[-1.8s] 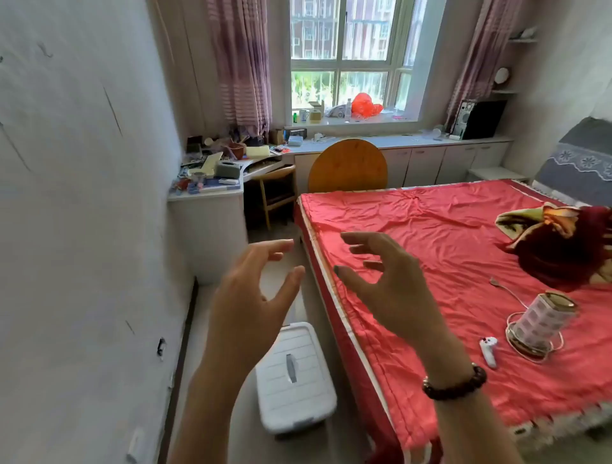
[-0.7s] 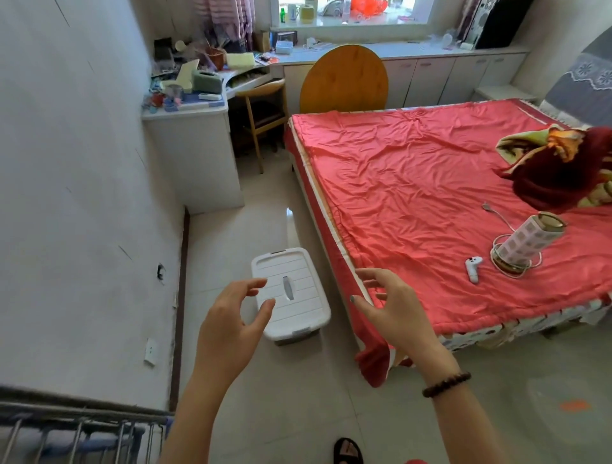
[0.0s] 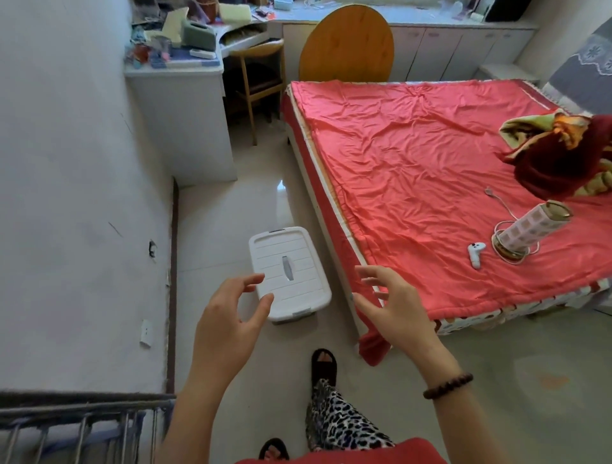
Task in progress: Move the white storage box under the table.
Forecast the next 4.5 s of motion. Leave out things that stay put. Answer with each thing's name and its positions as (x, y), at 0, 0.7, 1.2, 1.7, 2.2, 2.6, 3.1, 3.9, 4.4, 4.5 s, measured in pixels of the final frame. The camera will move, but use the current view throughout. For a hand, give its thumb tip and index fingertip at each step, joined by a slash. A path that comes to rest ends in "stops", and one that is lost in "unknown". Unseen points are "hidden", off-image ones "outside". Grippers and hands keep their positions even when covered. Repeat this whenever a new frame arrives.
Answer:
white storage box with gray handle: (289, 272) (289, 272) (289, 272) (289, 272) (289, 272) (289, 272) (287, 272) (288, 271) (289, 238) (289, 229)
left hand: (271, 299)/(265, 277) (276, 195)/(265, 188) (260, 207)/(252, 202) (264, 237)/(259, 233) (263, 254)/(258, 251) (264, 264)/(257, 262) (266, 276)/(253, 275) (264, 276)/(252, 279) (258, 240)/(243, 244) (257, 230)/(240, 235)
right hand: (352, 295)/(355, 267) (332, 198)/(332, 181) (308, 206)/(308, 192) (308, 231)/(310, 222) (312, 244)/(315, 237) (311, 256)/(316, 251) (308, 265)/(318, 258) (309, 263)/(320, 259) (313, 231)/(323, 227) (316, 223)/(323, 219)

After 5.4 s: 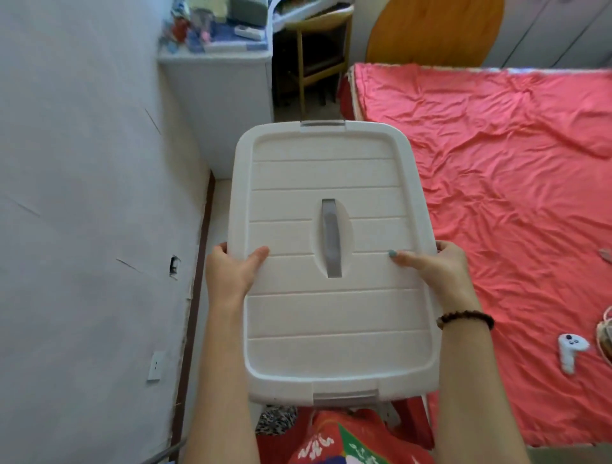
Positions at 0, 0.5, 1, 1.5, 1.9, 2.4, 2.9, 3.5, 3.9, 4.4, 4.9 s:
white storage box with gray handle: (332, 247) (290, 227) (258, 191) (251, 129) (234, 112) (219, 122) (225, 148) (230, 169) (233, 181) (233, 186) (233, 189)
left hand: (266, 248)/(241, 248) (221, 226)/(195, 227) (197, 193)/(178, 199) (204, 136)/(189, 140) (191, 119)/(176, 123) (183, 127)/(170, 130) (198, 157)/(185, 162) (207, 178)/(196, 181) (211, 189)/(199, 192) (213, 194)/(203, 196) (213, 195)/(202, 197)
right hand: (390, 257)/(400, 248) (351, 234)/(365, 223) (307, 191)/(323, 184) (289, 122)/(307, 126) (268, 108)/(285, 110) (246, 121)/(262, 122) (247, 147)/(258, 148) (251, 171)/(263, 169) (250, 182)/(263, 185) (249, 188)/(261, 188) (249, 192)/(261, 190)

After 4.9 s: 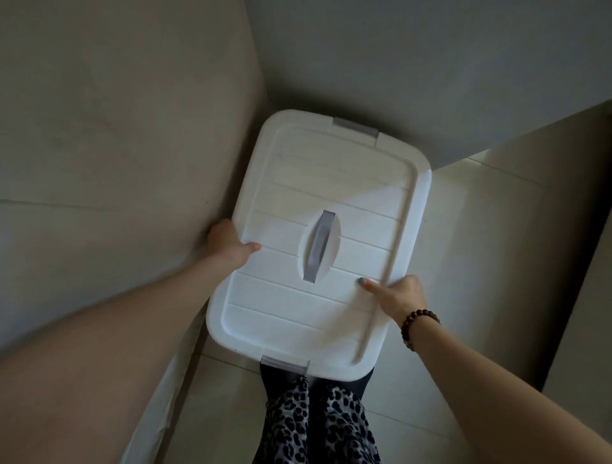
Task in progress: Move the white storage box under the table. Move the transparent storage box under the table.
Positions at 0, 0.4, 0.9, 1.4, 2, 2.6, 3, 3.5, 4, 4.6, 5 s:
white storage box with gray handle: (318, 247) (318, 245) (320, 245) (357, 263) (357, 263) (357, 263) (357, 263) (357, 263) (357, 263) hidden hidden
left hand: (262, 245)/(233, 231) (261, 246)/(231, 232) (255, 286)/(231, 250) outside/(265, 406) unknown
right hand: (359, 278)/(394, 290) (360, 277)/(389, 288) (379, 317)/(389, 294) outside/(401, 407) unknown

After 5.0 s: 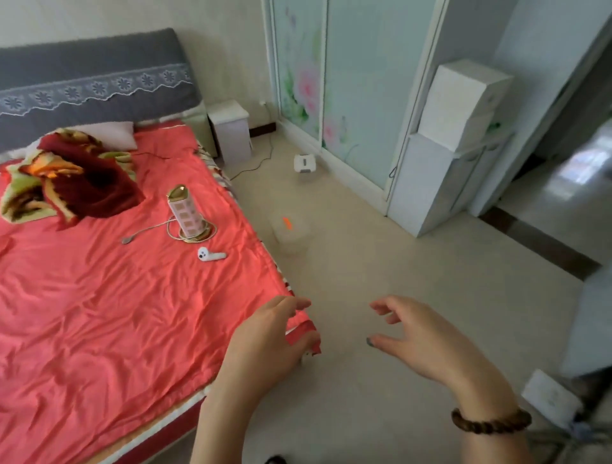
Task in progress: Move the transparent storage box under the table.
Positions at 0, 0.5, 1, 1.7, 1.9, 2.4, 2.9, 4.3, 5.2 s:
left hand: (318, 331)/(313, 301) (365, 233)/(363, 214) (371, 201)/(369, 188) (432, 162)/(423, 153) (425, 158)/(416, 149) (403, 139)/(397, 134) (351, 110)/(345, 106) (294, 97)/(288, 97) (277, 133)/(273, 133)
right hand: (367, 337)/(367, 301) (390, 246)/(397, 226) (397, 215)/(403, 201) (458, 163)/(456, 151) (454, 159)/(451, 149) (430, 142)/(429, 134) (364, 114)/(363, 108) (310, 94)/(308, 93) (293, 128)/(291, 127)

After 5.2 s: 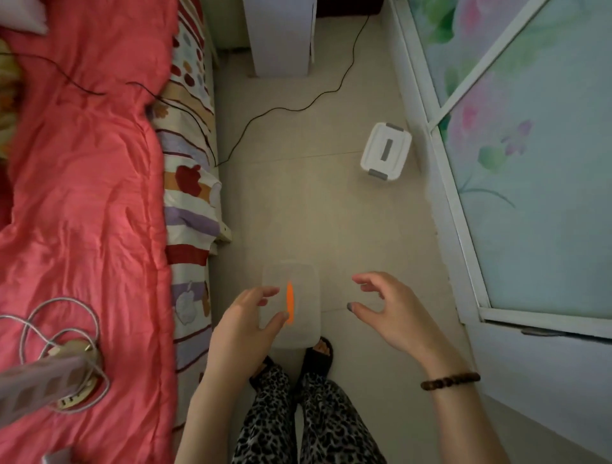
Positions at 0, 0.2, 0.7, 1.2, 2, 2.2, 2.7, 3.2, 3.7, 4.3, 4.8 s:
transparent storage box with orange handle: (291, 304) (291, 304) (291, 304) (291, 304) (291, 304) (291, 304) (291, 301) (289, 303) (285, 295) (282, 298) (285, 287)
left hand: (287, 310)/(279, 288) (276, 304)/(268, 286) (275, 300)/(268, 290) (275, 301)/(265, 291) (271, 303)/(259, 297) (270, 305)/(257, 300) (276, 303)/(264, 302) (273, 305)/(256, 303) (265, 297)/(245, 295) (250, 299)/(228, 290) (238, 286)/(208, 272)
right hand: (348, 305)/(351, 277) (329, 303)/(334, 281) (306, 296)/(319, 282) (306, 297)/(322, 284) (312, 305)/(324, 296) (312, 303)/(326, 297) (307, 304)/(320, 299) (306, 305)/(318, 299) (308, 297)/(320, 289) (315, 305)/(323, 298) (334, 293)/(346, 288)

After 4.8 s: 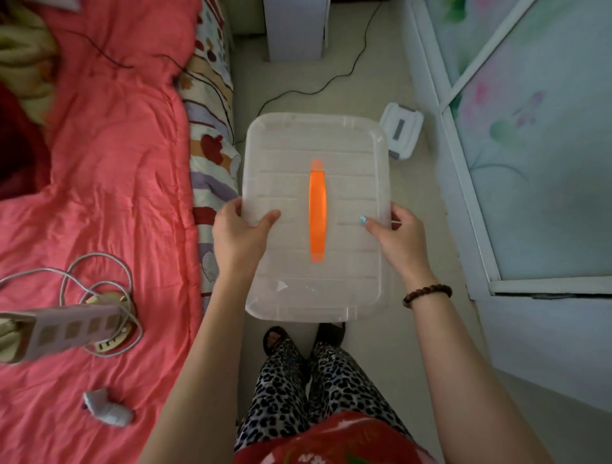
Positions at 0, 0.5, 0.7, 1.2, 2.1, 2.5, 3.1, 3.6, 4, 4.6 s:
transparent storage box with orange handle: (318, 214) (326, 169) (322, 151) (265, 133) (86, 196) outside outside hidden hidden hidden
left hand: (277, 208)/(248, 201) (253, 151)/(209, 138) (225, 126)/(178, 117) (119, 89)/(65, 78) outside outside unknown
right hand: (363, 217)/(372, 217) (408, 157)/(419, 141) (427, 133)/(448, 119) (398, 93)/(421, 46) (191, 58)/outside (169, 302)/(147, 236) outside unknown

